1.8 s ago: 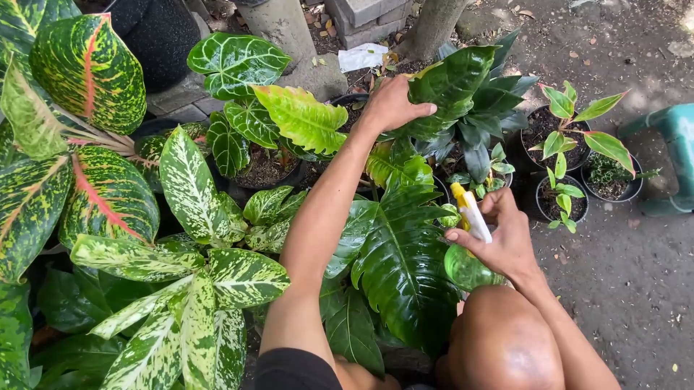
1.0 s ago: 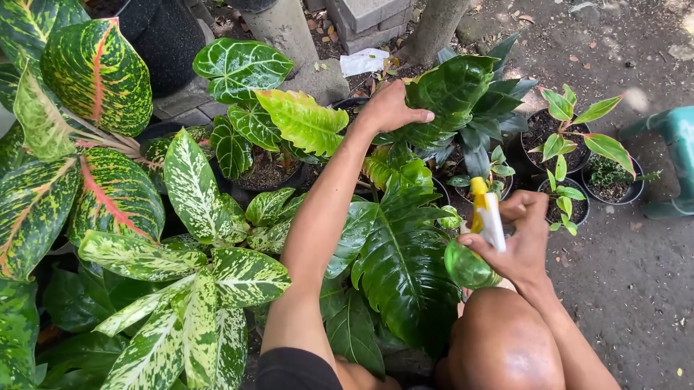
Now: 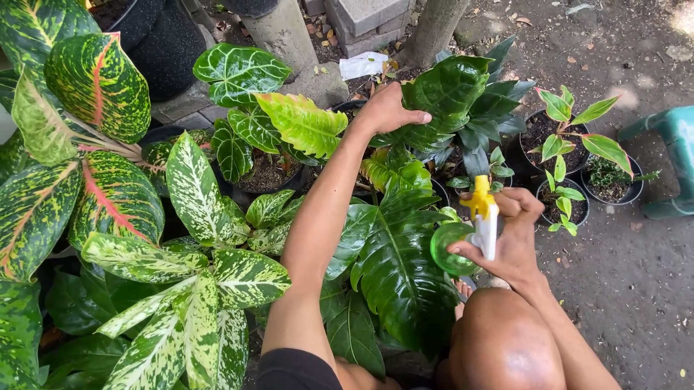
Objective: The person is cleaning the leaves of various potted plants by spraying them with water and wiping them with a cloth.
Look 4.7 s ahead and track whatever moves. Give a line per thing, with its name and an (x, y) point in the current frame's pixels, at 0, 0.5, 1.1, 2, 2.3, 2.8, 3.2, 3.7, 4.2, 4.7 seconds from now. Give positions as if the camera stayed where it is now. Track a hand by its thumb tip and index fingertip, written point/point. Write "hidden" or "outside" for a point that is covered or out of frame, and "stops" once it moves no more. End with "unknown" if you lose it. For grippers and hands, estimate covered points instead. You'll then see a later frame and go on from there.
green spray bottle with yellow and white nozzle: (466, 234) (467, 253) (470, 241) (468, 247) (468, 239) (464, 240) (450, 245) (453, 244) (457, 233) (449, 250)
left hand: (431, 120)/(401, 102) (431, 119)/(400, 100) (431, 122)/(400, 104) (430, 121)/(399, 112) (418, 118)/(414, 95) (429, 118)/(409, 117) (425, 109)/(404, 112) stops
right hand: (443, 244)/(501, 191) (444, 245)/(490, 198) (451, 236)/(504, 191) (449, 247)/(496, 196) (446, 243)/(500, 183) (438, 230)/(496, 177) (426, 240)/(467, 179) (429, 233)/(473, 183) (435, 230)/(495, 172) (422, 244)/(459, 186)

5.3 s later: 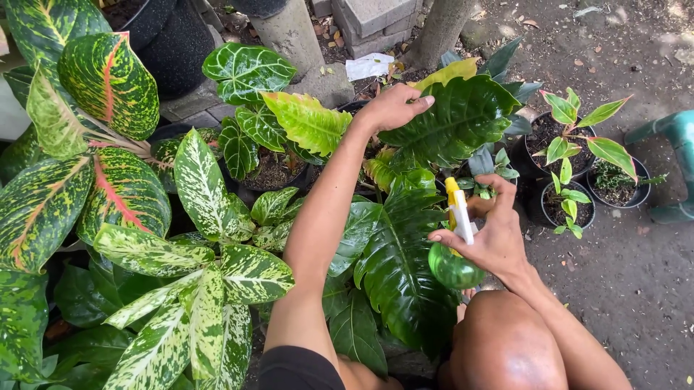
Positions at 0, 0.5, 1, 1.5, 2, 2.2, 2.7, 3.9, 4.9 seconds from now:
green spray bottle with yellow and white nozzle: (458, 245) (465, 250) (467, 241) (491, 244) (486, 256) stops
left hand: (432, 99)/(411, 115) (426, 96)/(416, 114) (424, 96)/(406, 115) (415, 96)/(417, 80) (381, 129)/(380, 117) (393, 128)/(385, 111) (391, 111)/(383, 120) (374, 98)/(377, 83) (436, 91)/(407, 105)
right hand: (433, 234)/(479, 180) (441, 235)/(491, 182) (450, 230)/(509, 180) (473, 238)/(508, 216) (493, 210)/(512, 201) (465, 172)/(477, 155) (479, 140)/(471, 156) (442, 114)/(445, 132) (466, 124)/(465, 147)

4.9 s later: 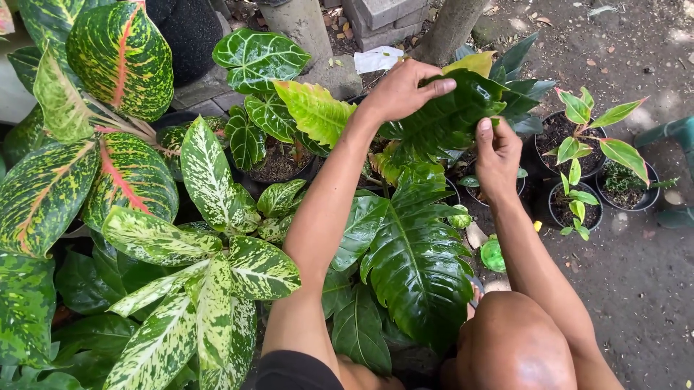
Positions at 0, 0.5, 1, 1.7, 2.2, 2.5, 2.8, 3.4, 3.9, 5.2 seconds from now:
left hand: (457, 86)/(425, 99) (456, 79)/(447, 96) (459, 79)/(422, 91) (462, 82)/(455, 100) (460, 88)/(461, 87) (463, 82)/(464, 87) (472, 80)/(465, 91) (463, 69)/(455, 85) (467, 68)/(455, 86) (412, 45)/(395, 63)
right hand: (484, 121)/(481, 144) (497, 119)/(489, 125) (495, 120)/(494, 124) (494, 124)/(495, 122) (494, 125)/(498, 123) (496, 122)/(500, 121) (509, 103)/(501, 114) (503, 115)/(491, 119) (478, 126)/(472, 115) (436, 101)/(435, 104)

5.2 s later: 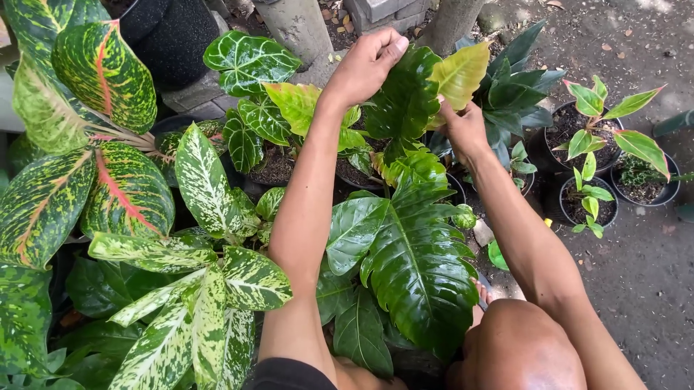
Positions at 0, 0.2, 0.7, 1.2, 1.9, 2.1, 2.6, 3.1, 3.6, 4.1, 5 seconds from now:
left hand: (407, 41)/(390, 61) (415, 50)/(397, 70) (431, 67)/(404, 82) (439, 67)/(444, 101) (400, 79)/(396, 88) (392, 77)/(388, 86) (396, 79)/(394, 87) (400, 81)/(397, 88) (408, 63)/(409, 67) (417, 47)/(416, 50) unknown
right hand: (437, 97)/(437, 99) (444, 82)/(447, 79) (455, 74)/(457, 102) (502, 65)/(458, 88) (437, 106)/(437, 112) (458, 95)/(458, 118) (430, 92)/(426, 89) (472, 64)/(468, 80) (462, 111)/(465, 104) (547, 198)/(551, 193) (489, 249)/(549, 216)

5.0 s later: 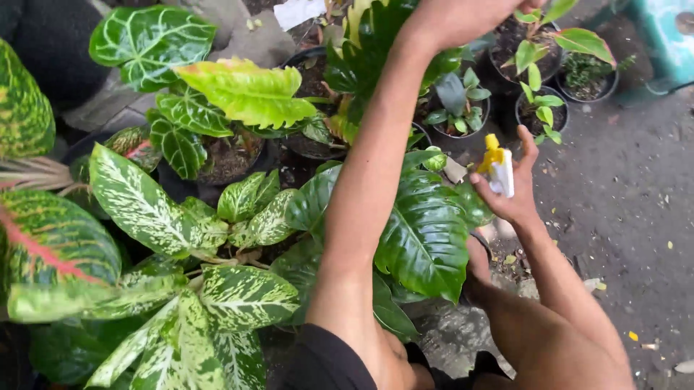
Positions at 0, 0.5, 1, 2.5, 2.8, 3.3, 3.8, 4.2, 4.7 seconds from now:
green spray bottle with yellow and white nozzle: (486, 188) (612, 160) outside outside outside outside outside outside (676, 101)
right hand: (472, 179)/(521, 129) (509, 163)/(536, 115) (599, 100)/(624, 63) (582, 86)/(586, 8) (570, 106)/(560, 48) (604, 86)/(570, 40) (551, 136)/(536, 118) (574, 129)/(566, 72) (550, 165)/(531, 145)

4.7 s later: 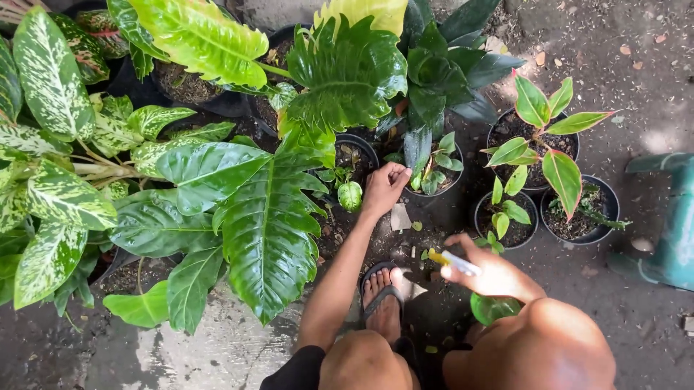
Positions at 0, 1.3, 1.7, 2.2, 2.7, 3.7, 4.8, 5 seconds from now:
green spray bottle with yellow and white nozzle: (484, 290) (523, 222) (530, 186) (520, 209) (457, 213) (436, 238) (437, 230) (438, 231)
left hand: (409, 173)/(405, 178) (422, 138)/(418, 152) (424, 137)/(419, 151) (427, 135)/(421, 149) (429, 134)/(421, 151) (421, 139)/(434, 157) (393, 157)/(363, 128) (399, 157)/(380, 121)
right hand: (447, 272)/(449, 242) (505, 183)/(538, 160) (519, 171)/(551, 110) (466, 171)/(491, 135) (411, 193)/(443, 142) (395, 231)/(410, 187) (411, 218)/(425, 182) (414, 218)/(426, 183)

